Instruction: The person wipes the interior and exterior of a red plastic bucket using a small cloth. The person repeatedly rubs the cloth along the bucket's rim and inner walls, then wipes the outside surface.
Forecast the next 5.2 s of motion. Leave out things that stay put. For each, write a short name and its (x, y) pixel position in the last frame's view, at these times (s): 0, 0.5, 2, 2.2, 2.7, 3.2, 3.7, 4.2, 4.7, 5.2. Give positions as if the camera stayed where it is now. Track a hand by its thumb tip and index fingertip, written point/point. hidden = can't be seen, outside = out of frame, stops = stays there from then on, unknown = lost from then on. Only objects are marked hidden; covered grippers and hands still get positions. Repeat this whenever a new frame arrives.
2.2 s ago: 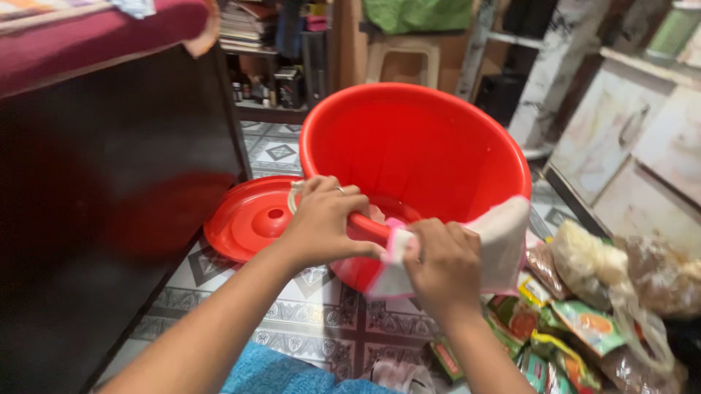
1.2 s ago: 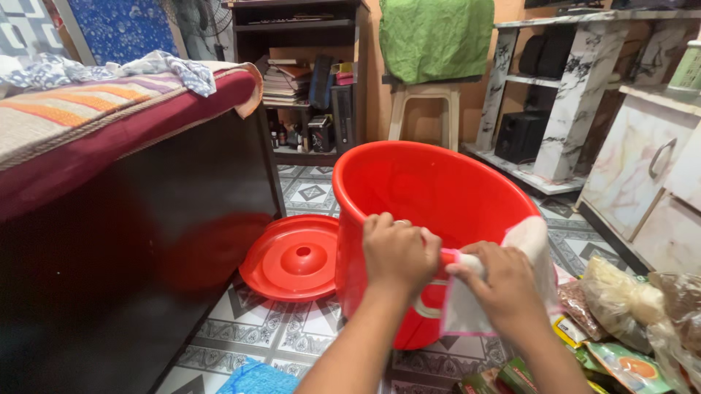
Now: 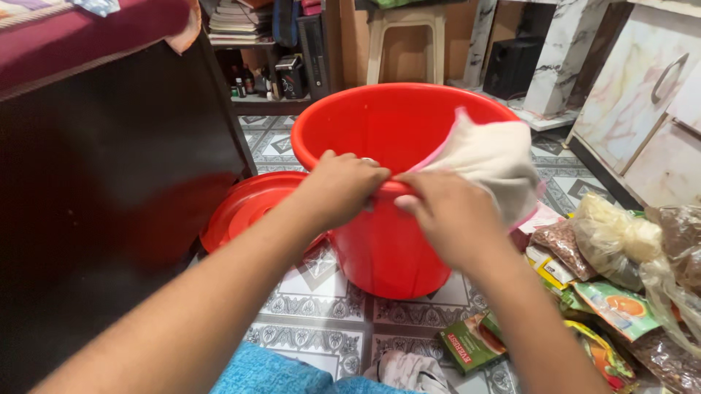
red plastic bucket: (403, 188) (412, 190) (400, 203) (389, 199) (392, 188) (392, 198) (380, 188) (374, 184) (384, 190) (399, 189)
white cloth with pink trim: (487, 167) (518, 161) (473, 201) (480, 209) (436, 200) (466, 198) (420, 199) (413, 197) (401, 193) (422, 194)
left hand: (366, 203)/(374, 188) (406, 203)/(419, 197) (396, 189)/(377, 196) (337, 169)/(326, 180) (340, 165)/(332, 183) (349, 166)/(331, 183) (348, 151)/(338, 179) (344, 148)/(343, 179) (345, 146)/(338, 176) (350, 148)/(343, 173)
right hand: (404, 201)/(404, 183) (491, 209)/(478, 171) (475, 197)/(480, 182) (458, 176)/(463, 180) (360, 188)/(381, 199) (421, 189)/(431, 208) (405, 190)/(415, 195) (393, 183)/(403, 188) (382, 188)/(398, 193) (371, 183)/(383, 192)

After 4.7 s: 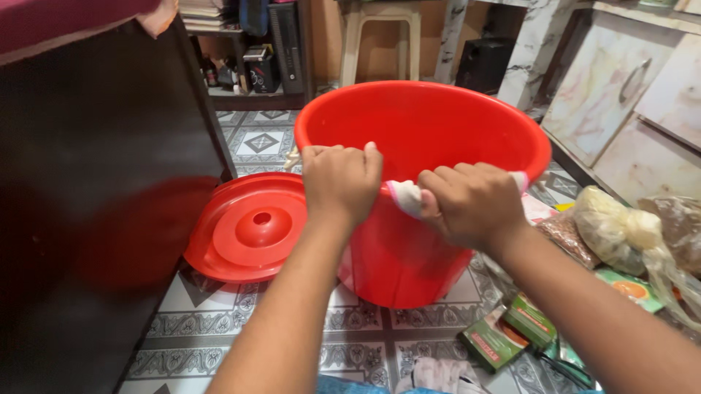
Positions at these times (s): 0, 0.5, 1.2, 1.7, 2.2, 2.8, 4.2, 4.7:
white cloth with pink trim: (444, 195) (454, 193) (456, 205) (384, 221) (396, 201) (414, 206) (490, 256) (547, 325)
left hand: (375, 144)/(361, 177) (378, 147)/(365, 173) (410, 189)/(381, 189) (344, 156)/(341, 167) (433, 204)/(405, 189) (458, 202)/(438, 202) (509, 214)/(508, 194) (566, 243)/(562, 226)
right hand: (424, 189)/(437, 194) (402, 184)/(411, 193) (458, 165)/(461, 179) (457, 140)/(448, 161) (459, 169)/(460, 170) (457, 178)/(459, 175) (460, 170)/(472, 170) (466, 170)/(470, 177)

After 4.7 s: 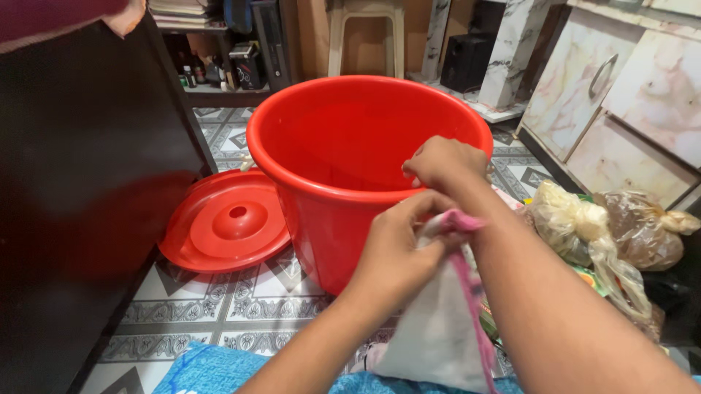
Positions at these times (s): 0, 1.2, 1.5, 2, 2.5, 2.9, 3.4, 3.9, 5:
red plastic bucket: (365, 186) (366, 186) (365, 188) (365, 190) (362, 191) (361, 188) (363, 194) (361, 191) (386, 216)
white cloth with pink trim: (444, 312) (447, 296) (427, 283) (289, 221) (289, 205) (307, 220) (292, 224) (328, 233) (366, 269)
left hand: (465, 237)/(464, 222) (476, 239)/(476, 215) (429, 212)/(436, 192) (318, 125)/(335, 128) (380, 191)/(388, 180) (354, 166)/(338, 193) (315, 158)/(297, 191) (372, 159)/(352, 194) (400, 210)/(374, 238)
right hand: (411, 169)/(416, 176) (411, 168)/(418, 177) (409, 170)/(420, 169) (407, 170)/(410, 175) (403, 171)/(414, 179) (406, 171)/(410, 175) (407, 174)/(412, 174) (417, 147)/(419, 150) (452, 165)/(455, 185)

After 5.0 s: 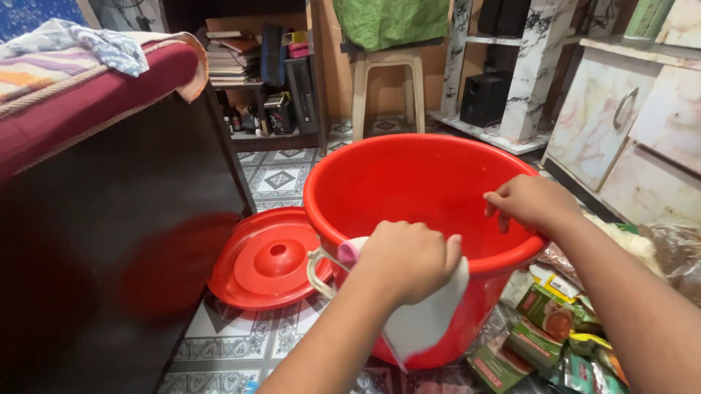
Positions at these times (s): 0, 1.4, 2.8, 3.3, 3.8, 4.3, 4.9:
red plastic bucket: (425, 245) (423, 224) (414, 228) (425, 234) (420, 232) (420, 231) (416, 221)
white cloth with pink trim: (416, 298) (340, 256) (320, 241) (337, 247) (368, 261) (355, 262) (342, 242)
left hand: (447, 242)/(421, 268) (352, 202)/(337, 203) (320, 186)/(317, 198) (331, 205)/(337, 192) (380, 213)/(364, 217) (350, 205)/(339, 216) (320, 188)/(324, 191)
right hand: (488, 197)/(492, 215) (436, 215)/(442, 222) (382, 218)/(394, 231) (412, 193)/(420, 210) (406, 213)/(428, 234) (412, 223)/(435, 236) (421, 211)/(435, 225)

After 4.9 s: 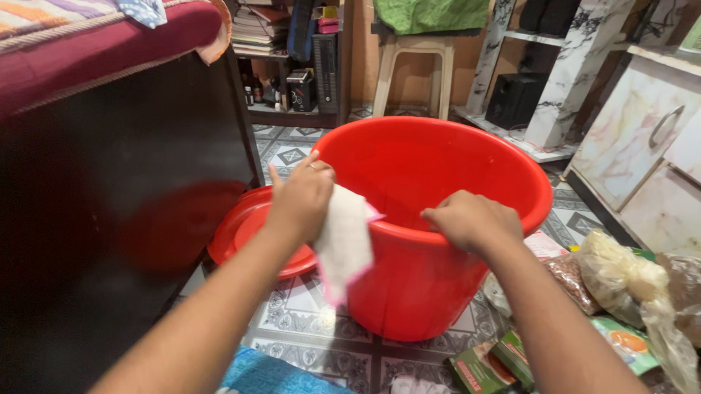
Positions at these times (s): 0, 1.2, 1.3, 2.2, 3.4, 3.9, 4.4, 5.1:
red plastic bucket: (422, 224) (428, 224) (429, 225) (409, 226) (399, 242) (422, 228) (433, 229) (426, 234)
white cloth with pink trim: (344, 238) (364, 225) (365, 221) (322, 209) (343, 258) (485, 299) (457, 300) (505, 246)
left hand: (328, 180)/(331, 184) (345, 183)/(341, 189) (350, 180)/(345, 192) (282, 189)/(286, 204) (330, 239)/(334, 224) (390, 291)/(379, 271) (438, 237)/(429, 225) (430, 238)/(422, 230)
right hand: (427, 216)/(441, 231) (443, 194)/(449, 219) (443, 195)/(447, 218) (449, 201)/(455, 225) (332, 301)/(347, 247) (543, 270)/(537, 257) (460, 279)/(478, 265) (523, 241)/(538, 231)

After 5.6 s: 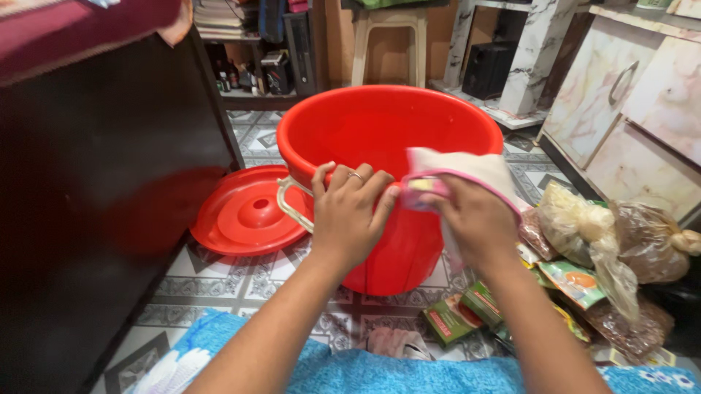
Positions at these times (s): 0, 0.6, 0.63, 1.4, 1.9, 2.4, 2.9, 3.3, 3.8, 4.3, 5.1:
red plastic bucket: (389, 187) (387, 185) (384, 186) (382, 184) (384, 178) (381, 181) (376, 184) (373, 182) (365, 184) (376, 181) (376, 183)
white cloth with pink trim: (460, 186) (459, 169) (452, 170) (471, 198) (456, 203) (480, 167) (436, 255) (432, 270) (454, 180) (444, 185) (464, 191)
left hand: (393, 189)/(387, 183) (374, 189)/(369, 181) (366, 189)/(363, 179) (452, 175)/(441, 109) (464, 180)/(449, 164) (446, 174)/(448, 165) (428, 169)/(437, 175) (435, 165)/(438, 173) (423, 166)/(421, 161) (429, 151)/(412, 166) (438, 163)/(427, 170)
right hand: (424, 196)/(435, 176) (443, 183)/(438, 177) (441, 186)/(436, 179) (441, 208)/(462, 180) (462, 201)/(458, 194) (494, 156)/(504, 136) (442, 232)/(465, 206) (464, 231)/(459, 236) (455, 148)/(455, 149) (455, 160)/(455, 153) (481, 157)/(481, 154)

